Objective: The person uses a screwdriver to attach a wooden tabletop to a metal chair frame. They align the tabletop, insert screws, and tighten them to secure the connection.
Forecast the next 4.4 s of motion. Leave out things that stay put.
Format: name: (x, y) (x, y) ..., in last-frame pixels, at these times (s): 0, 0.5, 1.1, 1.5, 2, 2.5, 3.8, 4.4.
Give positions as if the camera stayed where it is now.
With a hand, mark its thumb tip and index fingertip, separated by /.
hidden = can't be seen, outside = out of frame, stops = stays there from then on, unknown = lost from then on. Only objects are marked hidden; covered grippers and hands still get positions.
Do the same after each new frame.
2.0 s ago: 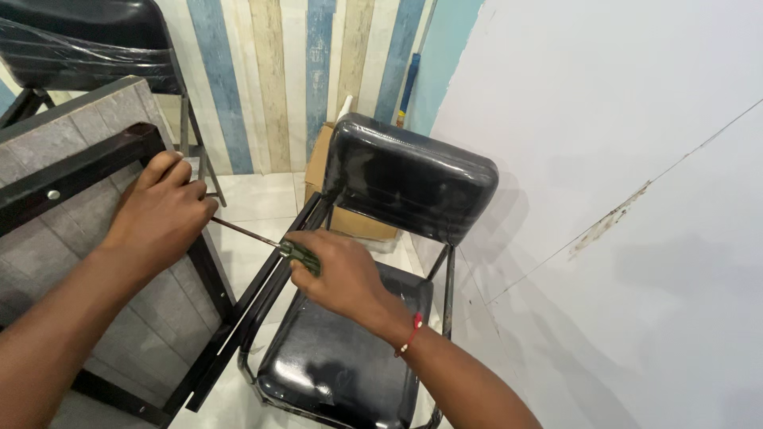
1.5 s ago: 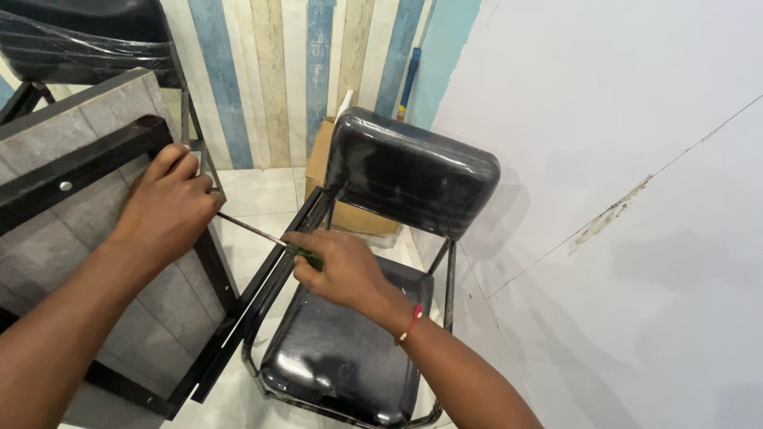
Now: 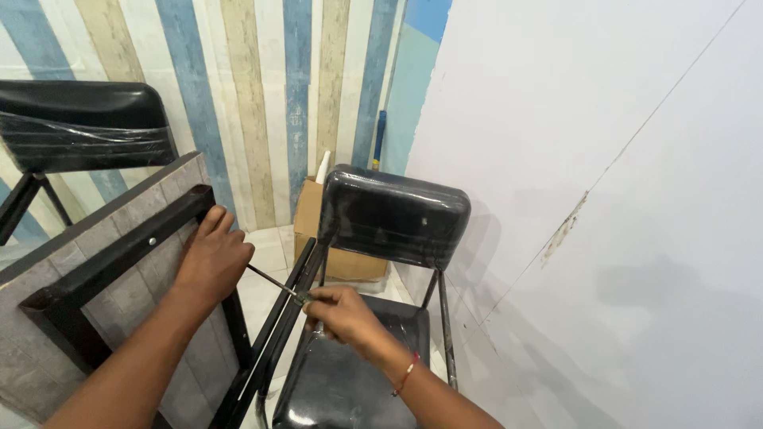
green-handled screwdriver: (293, 293) (297, 303) (293, 312) (291, 303) (295, 295) (292, 310) (248, 401) (211, 408)
gray wooden tabletop with black frame: (137, 310) (134, 310) (135, 316) (132, 315) (134, 317) (129, 315) (108, 288) (108, 288)
left hand: (235, 252)/(233, 259) (236, 252)/(234, 259) (237, 254)/(234, 259) (235, 258)/(232, 263) (227, 259)/(228, 259) (229, 265)/(233, 261) (120, 365)/(142, 367) (115, 339)/(121, 350)
right hand: (308, 307)/(302, 313) (313, 301)/(295, 310) (306, 306)/(280, 327) (302, 311)/(306, 318) (316, 313)/(315, 292) (302, 327)/(311, 341) (261, 427)/(270, 411) (242, 421)/(235, 413)

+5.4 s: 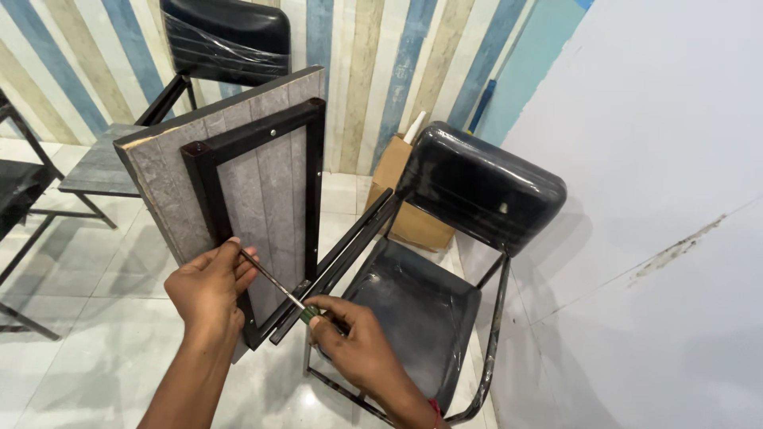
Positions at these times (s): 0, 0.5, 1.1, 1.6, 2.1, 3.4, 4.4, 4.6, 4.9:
green-handled screwdriver: (296, 303) (288, 303) (290, 304) (297, 304) (294, 298) (294, 294) (294, 287) (297, 281) (296, 291)
left hand: (235, 240)/(240, 248) (236, 243)/(244, 243) (240, 246)/(246, 241) (241, 239)/(248, 242) (234, 233)/(244, 244) (231, 228)/(247, 239) (227, 227)/(245, 232) stops
right hand: (312, 323)/(305, 308) (308, 320)/(296, 309) (305, 327)/(301, 307) (321, 313)/(294, 315) (309, 323)/(294, 292) (310, 323)/(305, 290) (311, 309)/(302, 294) (319, 313)/(317, 281) (322, 295)/(299, 301)

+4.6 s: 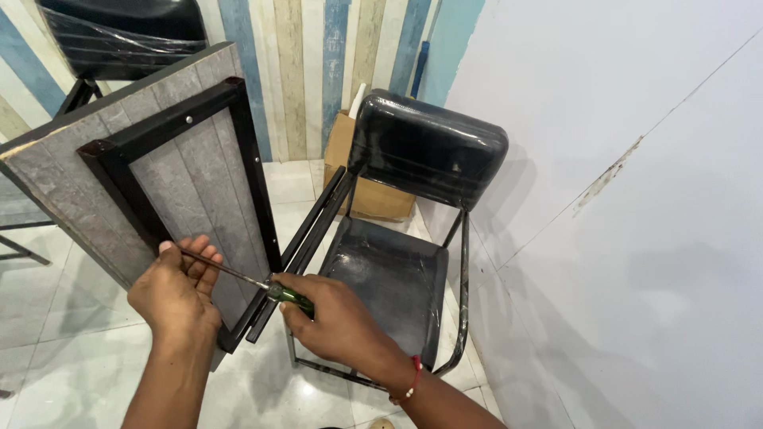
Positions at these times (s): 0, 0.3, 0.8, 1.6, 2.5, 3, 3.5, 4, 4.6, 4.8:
green-handled screwdriver: (256, 284) (257, 293) (253, 287) (261, 300) (242, 303) (252, 312) (255, 315) (256, 309) (207, 249) (175, 223)
gray wooden tabletop with black frame: (167, 188) (167, 188) (167, 188) (167, 188) (167, 188) (167, 188) (167, 188) (167, 188) (172, 237) (172, 218)
left hand: (169, 242)/(189, 243) (164, 243)/(185, 244) (166, 243)/(183, 245) (169, 251)/(182, 244) (157, 264)/(175, 245) (164, 262)/(174, 252) (169, 262)/(171, 253) (164, 263)/(173, 257) (23, 155)/outside (79, 207)/(107, 174)
right hand: (285, 310)/(278, 279) (285, 291)/(263, 303) (281, 310)/(262, 280) (299, 291)/(275, 304) (279, 312)/(263, 315) (279, 310)/(254, 330) (271, 326)/(264, 323) (284, 338)/(286, 313) (181, 294)/(193, 258) (124, 267)/(170, 244)

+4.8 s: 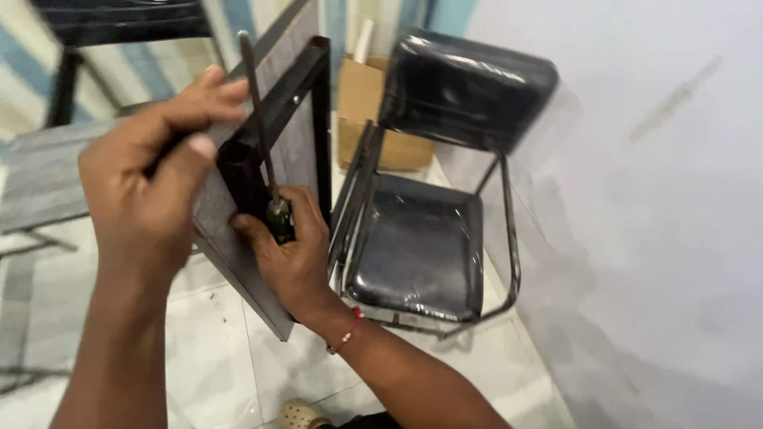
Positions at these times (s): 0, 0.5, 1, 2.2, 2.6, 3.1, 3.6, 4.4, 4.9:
green-handled screwdriver: (268, 167) (259, 179) (165, 202) (328, 66) (292, 97) (317, 91) (305, 30) (293, 60) (331, 78)
gray wooden tabletop with black frame: (268, 161) (226, 152) (202, 160) (239, 177) (242, 161) (236, 158) (231, 170) (230, 180) (216, 169)
left hand: (202, 145)/(226, 106) (178, 169)/(164, 99) (135, 210)/(133, 149) (275, 85)/(274, 77) (264, 121)/(273, 115) (282, 79)/(290, 70) (267, 72)/(253, 95) (266, 74)/(248, 100) (255, 25)/(240, 48)
right hand: (231, 214)/(263, 191) (212, 206)/(246, 190) (166, 234)/(237, 226) (282, 108)/(275, 92) (297, 116)/(282, 100) (303, 110)/(289, 78) (286, 84)/(288, 72) (285, 117)/(301, 102) (314, 119)/(322, 128)

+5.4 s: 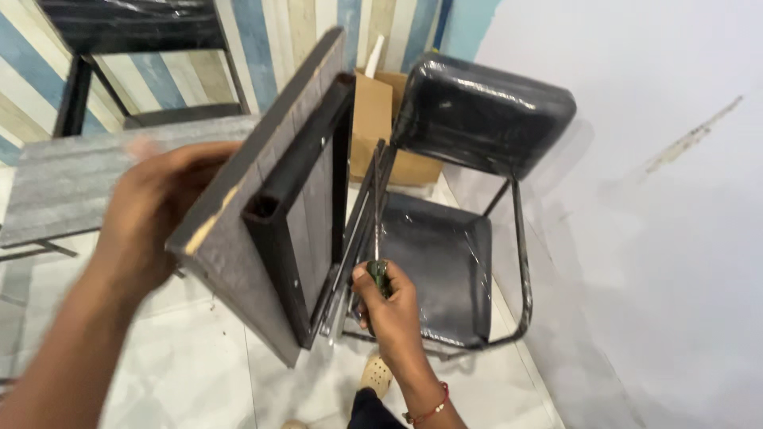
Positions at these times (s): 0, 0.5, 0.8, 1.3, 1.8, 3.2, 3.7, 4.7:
green-handled screwdriver: (377, 238) (322, 334) (351, 356) (370, 345) (379, 329) (367, 308) (420, 293) (527, 276)
gray wooden tabletop with black frame: (274, 203) (243, 205) (273, 217) (298, 217) (272, 213) (291, 212) (382, 240) (395, 274)
left hand: (150, 152)/(230, 166) (277, 288)/(245, 286) (290, 280)/(246, 273) (311, 298)/(257, 298) (284, 283)/(232, 278) (295, 300)/(282, 297) (338, 324)/(324, 279) (347, 328)/(327, 306)
right hand: (357, 270)/(356, 277) (319, 371)/(320, 367) (368, 394)/(367, 385) (381, 382)/(380, 375) (357, 371)/(384, 377) (320, 332)/(337, 300) (362, 314)/(366, 292) (496, 327)/(481, 239)

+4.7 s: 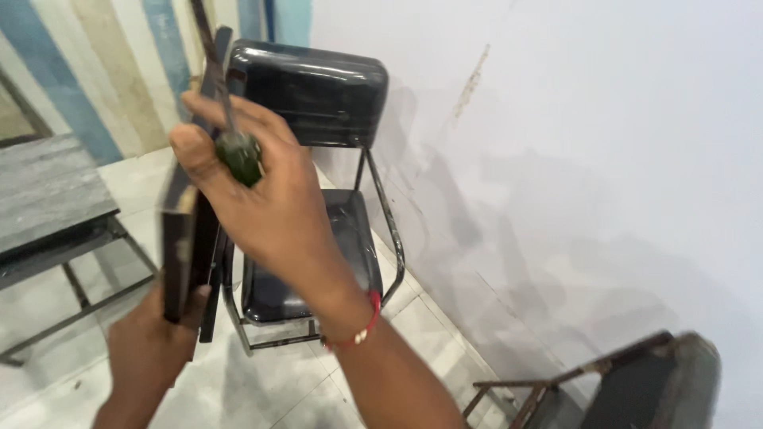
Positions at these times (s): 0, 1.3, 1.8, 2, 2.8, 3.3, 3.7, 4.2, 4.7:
green-handled screwdriver: (229, 119) (503, 250) (501, 269) (491, 263) (460, 261) (462, 261) (451, 247) (457, 209) (414, 222)
gray wooden tabletop with black frame: (197, 203) (355, 262) (384, 219) (358, 224) (388, 257) (399, 230) (365, 267) (375, 271) (388, 279)
left hand: (205, 293)/(179, 283) (464, 239)/(449, 238) (411, 235)/(410, 229) (370, 245)/(377, 231) (461, 274)/(454, 269) (453, 229)/(450, 226) (415, 172)/(393, 201) (395, 183)/(381, 216) (427, 211)/(413, 234)
right hand: (179, 144)/(200, 112) (458, 254)/(453, 253) (472, 271)/(460, 272) (464, 268)/(453, 268) (458, 273)/(462, 266) (443, 270)/(436, 274) (443, 260)/(456, 283) (453, 222)/(445, 227) (411, 228)/(410, 224)

